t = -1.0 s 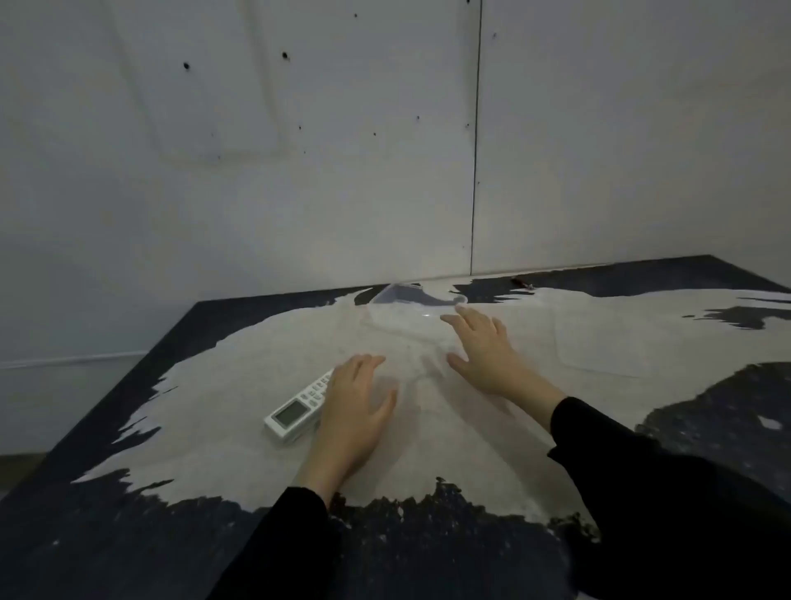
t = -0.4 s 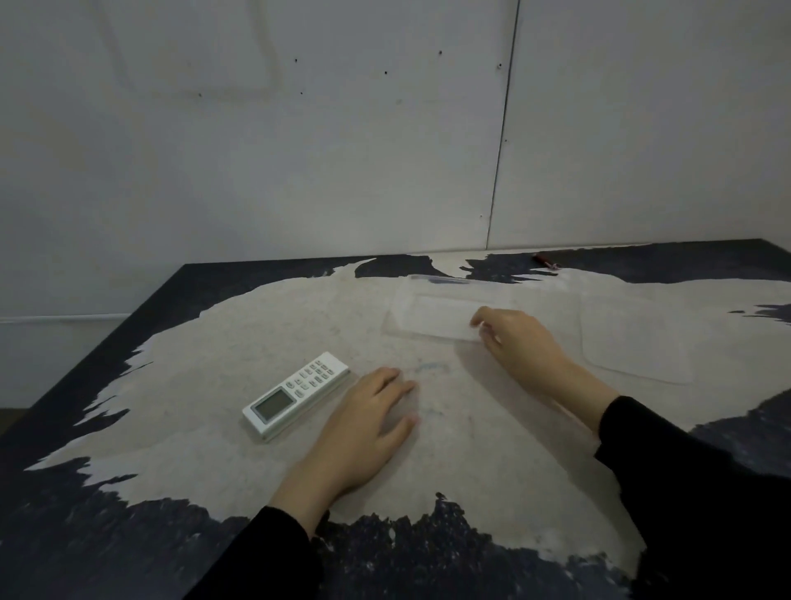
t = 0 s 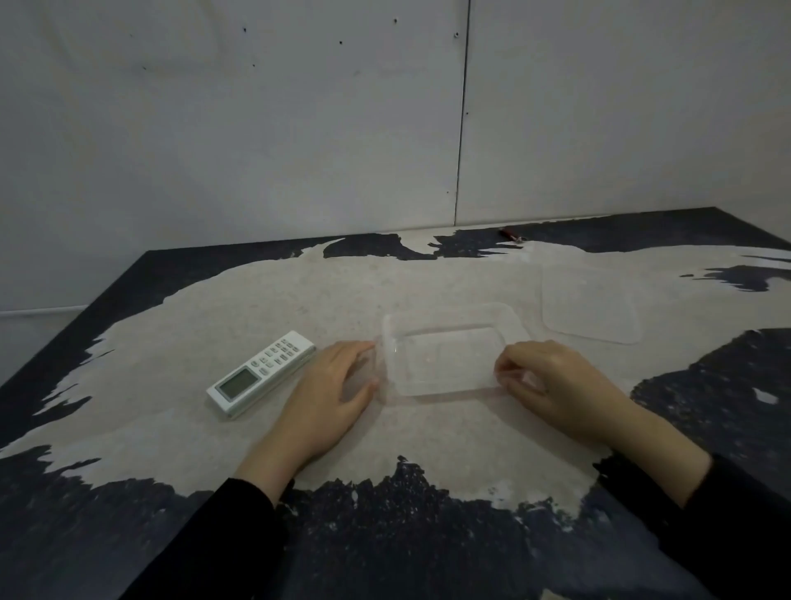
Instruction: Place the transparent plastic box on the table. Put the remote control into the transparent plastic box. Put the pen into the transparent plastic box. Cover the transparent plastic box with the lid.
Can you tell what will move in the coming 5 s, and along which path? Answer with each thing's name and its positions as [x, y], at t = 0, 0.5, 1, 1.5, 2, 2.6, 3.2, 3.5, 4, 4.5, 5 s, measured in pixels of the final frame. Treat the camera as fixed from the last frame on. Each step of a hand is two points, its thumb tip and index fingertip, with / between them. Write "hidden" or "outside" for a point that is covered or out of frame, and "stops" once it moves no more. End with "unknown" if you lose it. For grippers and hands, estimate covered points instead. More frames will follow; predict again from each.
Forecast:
white remote control: [262, 371] [273, 365] [438, 332] [437, 340] stops
red pen: [510, 236] [510, 236] [510, 236] [510, 236] [511, 233] [500, 232] [437, 366] [448, 388] stops
transparent plastic lid: [590, 302] [590, 302] [590, 302] [590, 302] [590, 302] [590, 302] [590, 302] [590, 302] [583, 300] [552, 244] [460, 328]
left hand: [381, 378]/[376, 338] [287, 368]/[269, 341] [451, 350]/[450, 308] [429, 315]/[422, 301] [388, 313]/[405, 311] [392, 310]/[408, 310] [393, 312]/[409, 312] [393, 311]/[409, 311] [391, 310]/[409, 312] [394, 311]/[409, 311] [397, 307]/[405, 309]
right hand: [502, 377]/[500, 381] [492, 388]/[484, 375] [501, 380]/[492, 380] [505, 359]/[489, 362] [510, 244]/[508, 231] [500, 236]/[500, 238] [437, 370]/[439, 360] [464, 367]/[444, 359] [536, 328]/[559, 303] [642, 233]/[615, 234] [503, 304]/[496, 286]

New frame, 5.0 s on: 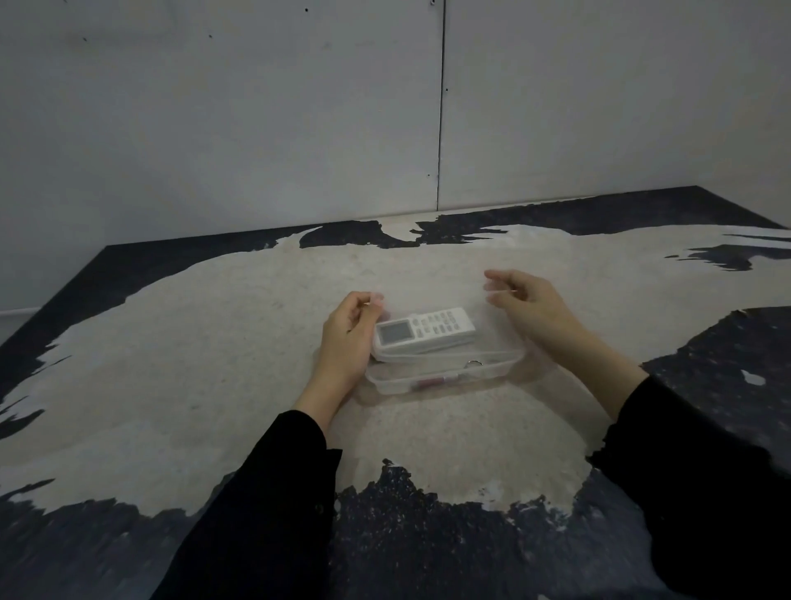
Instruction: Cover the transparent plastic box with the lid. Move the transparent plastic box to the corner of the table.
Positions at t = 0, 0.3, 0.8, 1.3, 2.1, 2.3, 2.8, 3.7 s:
transparent plastic box: [442, 350] [442, 350] [442, 350] [442, 350] [442, 350] [442, 350] [442, 350] [490, 305]
white remote control: [424, 333] [424, 333] [424, 333] [424, 333] [424, 333] [424, 333] [424, 333] [486, 292]
red pen: [436, 381] [436, 381] [436, 381] [436, 381] [436, 381] [436, 381] [460, 363] [499, 334]
transparent plastic lid: [445, 319] [443, 333] [439, 338] [437, 340] [437, 336] [443, 340] [432, 342] [488, 294]
left hand: [378, 299]/[387, 300] [384, 306]/[391, 292] [375, 308]/[391, 298] [416, 323]/[399, 292] [422, 324]/[394, 302] [429, 340]/[396, 297] [422, 329]/[415, 292] [447, 292]/[439, 270]
right hand: [489, 292]/[482, 273] [481, 302]/[481, 284] [462, 325]/[467, 283] [457, 338]/[462, 287] [452, 355]/[458, 296] [430, 326]/[449, 297] [429, 331]/[423, 301] [509, 322]/[501, 288]

